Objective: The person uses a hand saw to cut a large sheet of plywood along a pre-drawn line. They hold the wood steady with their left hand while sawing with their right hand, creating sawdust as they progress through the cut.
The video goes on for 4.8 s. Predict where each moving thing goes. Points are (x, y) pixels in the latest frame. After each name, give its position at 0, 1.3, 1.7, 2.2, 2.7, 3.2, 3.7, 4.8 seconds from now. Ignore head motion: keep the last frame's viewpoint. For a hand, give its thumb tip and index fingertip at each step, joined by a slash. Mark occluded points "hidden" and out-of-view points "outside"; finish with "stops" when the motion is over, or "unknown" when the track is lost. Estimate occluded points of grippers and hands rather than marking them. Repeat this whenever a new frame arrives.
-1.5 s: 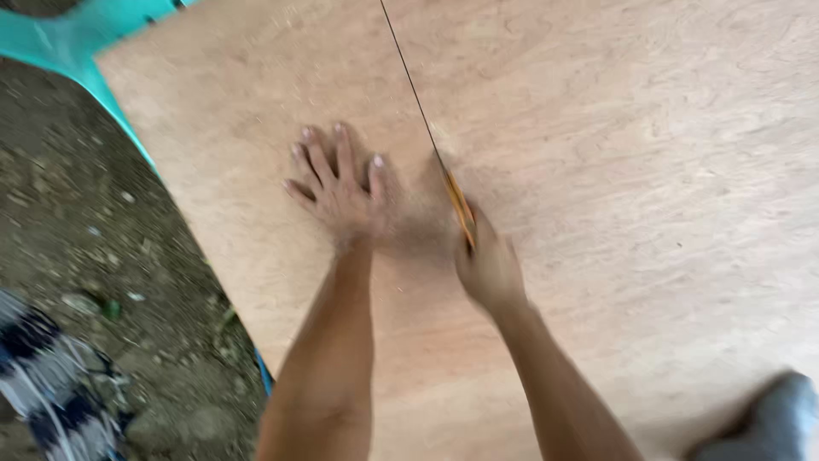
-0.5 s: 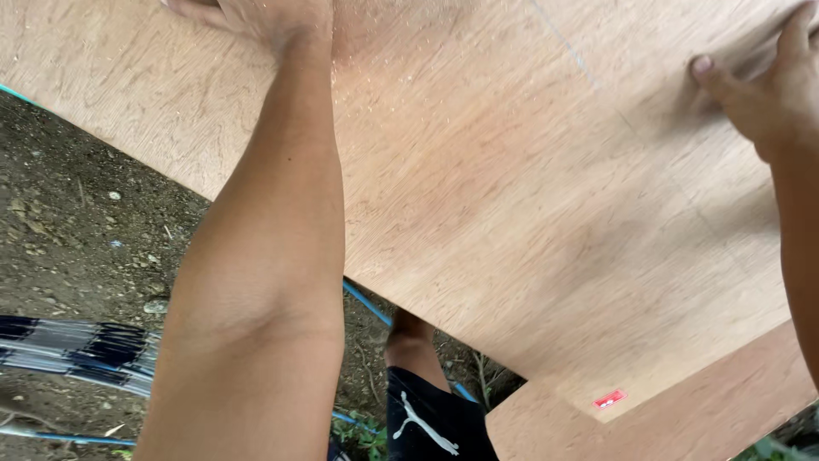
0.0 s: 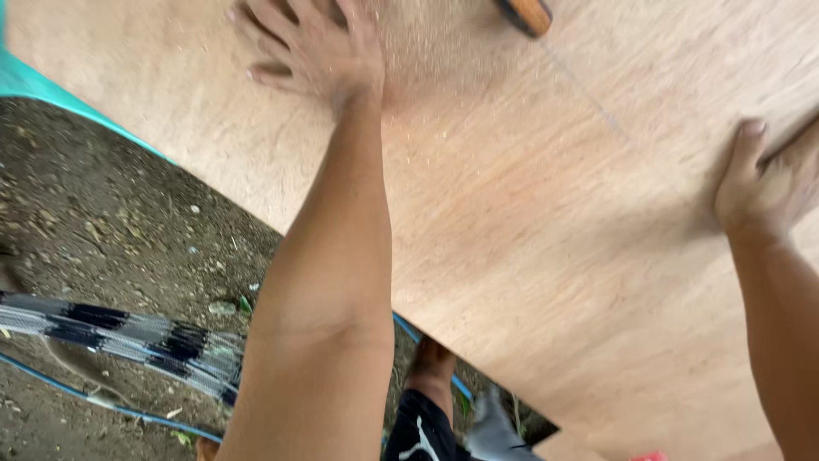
left hand: outside outside (340, 1)/outside (349, 14)/outside (346, 16)/outside (345, 12)/outside (344, 1)/outside (593, 118)/(589, 41)
right hand: (747, 124)/outside (740, 107)/outside (743, 102)/outside (736, 105)/outside (728, 109)/outside (725, 109)/(818, 74) (724, 103)/outside (719, 101)/(810, 64)

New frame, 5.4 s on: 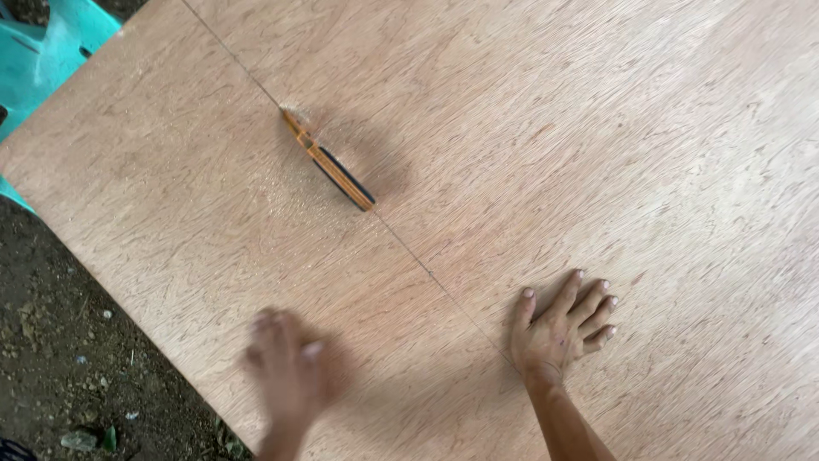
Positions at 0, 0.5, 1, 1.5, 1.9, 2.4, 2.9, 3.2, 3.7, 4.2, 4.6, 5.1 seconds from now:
hand saw with orange and black handle: (315, 150) (315, 150) (315, 150) (315, 150) (315, 150) (315, 150) (315, 150) (315, 150) (315, 150) (306, 131) (400, 230) (360, 208)
left hand: (310, 343)/(279, 319) (250, 431)/(219, 420) (303, 392)/(247, 387) (444, 318)/(435, 271) (311, 349)/(283, 314) (365, 270)/(330, 242) (360, 257)/(325, 226) (358, 257)/(325, 227) (359, 253)/(323, 224) (344, 210)/(305, 188) stops
right hand: (528, 290)/(584, 274) (535, 285)/(594, 270) (537, 284)/(595, 268) (544, 287)/(601, 271) (544, 284)/(604, 269) (545, 283)/(604, 269) (536, 284)/(580, 257) (525, 297)/(547, 263) (413, 241)/(426, 194) (312, 145)/(309, 111) (418, 261)/(421, 212) (390, 245)/(389, 200)

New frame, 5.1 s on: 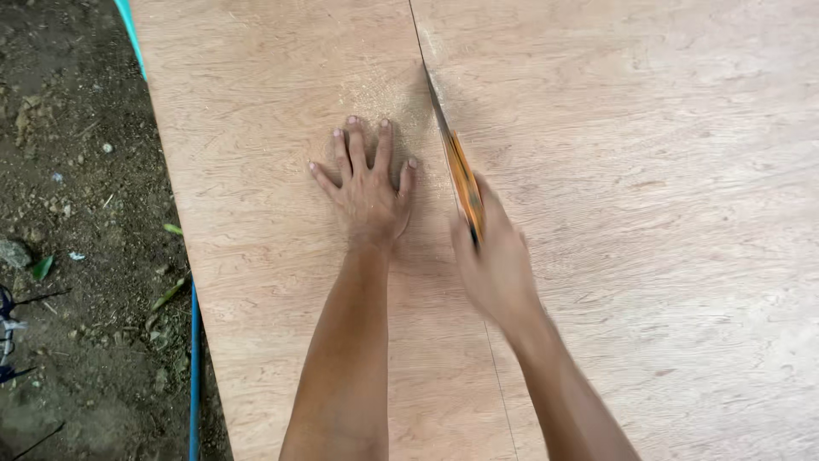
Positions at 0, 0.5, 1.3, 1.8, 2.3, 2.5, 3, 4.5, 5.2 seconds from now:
hand saw with orange and black handle: (458, 161) (483, 237) (443, 120) (481, 225) (469, 203) (454, 151) (504, 284) (433, 86) (440, 116)
right hand: (459, 216)/(477, 174) (485, 297)/(512, 257) (441, 147)/(460, 112) (477, 259)/(496, 215) (467, 251)/(488, 208) (450, 187)/(471, 153) (499, 315)/(519, 272) (434, 129)/(447, 98) (445, 171)/(459, 142)

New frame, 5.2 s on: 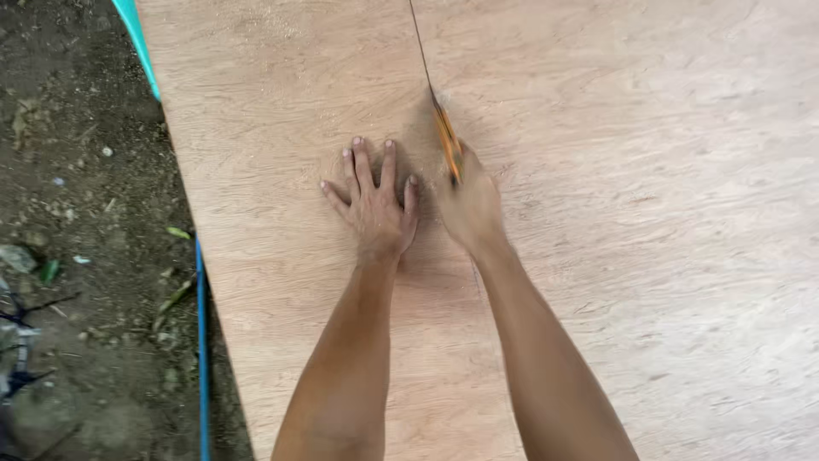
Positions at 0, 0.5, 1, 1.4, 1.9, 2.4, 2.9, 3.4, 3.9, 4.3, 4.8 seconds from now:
hand saw with orange and black handle: (445, 134) (438, 109) (454, 161) (497, 272) (471, 214) (448, 140) (440, 118) (450, 143) (449, 151) stops
right hand: (449, 187)/(463, 158) (438, 150)/(450, 120) (453, 193)/(470, 159) (490, 305)/(507, 259) (473, 261)/(488, 225) (450, 196)/(466, 166) (444, 162)/(458, 134) (449, 183)/(466, 148) (589, 234)/(614, 209) (611, 254)/(652, 235) (611, 254)/(652, 235)

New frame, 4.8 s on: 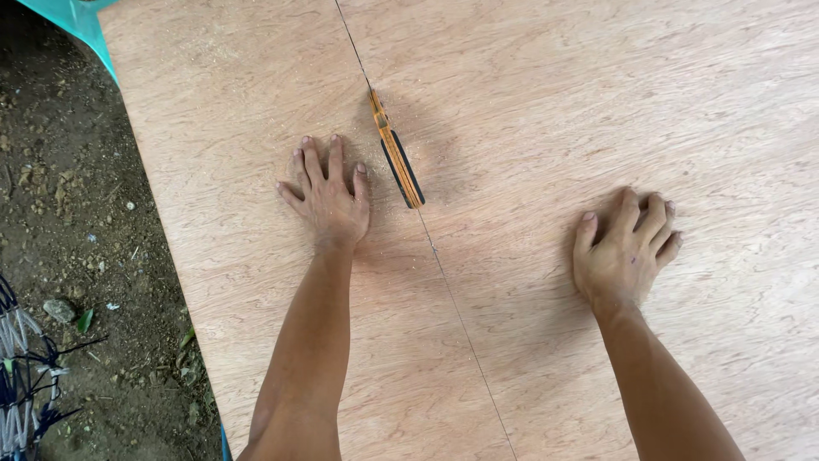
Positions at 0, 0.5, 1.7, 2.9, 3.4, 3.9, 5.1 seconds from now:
left hand: (361, 169)/(336, 138) (362, 170)/(338, 140) (356, 170)/(332, 145) (356, 169)/(331, 144) (361, 170)/(337, 139) (364, 169)/(338, 138) (394, 312)/(398, 286)

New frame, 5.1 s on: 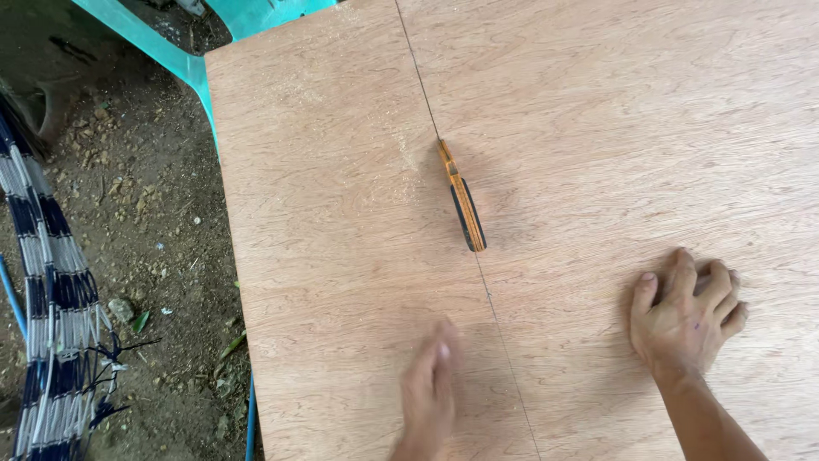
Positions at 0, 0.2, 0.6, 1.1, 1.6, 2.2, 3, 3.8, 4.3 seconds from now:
left hand: (441, 353)/(446, 328) (475, 393)/(480, 387) (512, 369)/(501, 332) (504, 356)/(549, 360) (331, 358)/(325, 314) (375, 372)/(356, 334) (374, 377)/(358, 335) (377, 370)/(360, 332) (378, 370)/(363, 333)
right hand: (646, 279)/(683, 256) (648, 277)/(686, 255) (648, 276)/(685, 254) (461, 407)/(496, 366) (639, 346)/(671, 316) (600, 370)/(626, 338) (587, 373)/(612, 338) (527, 332)/(538, 294) (524, 333)/(536, 294)

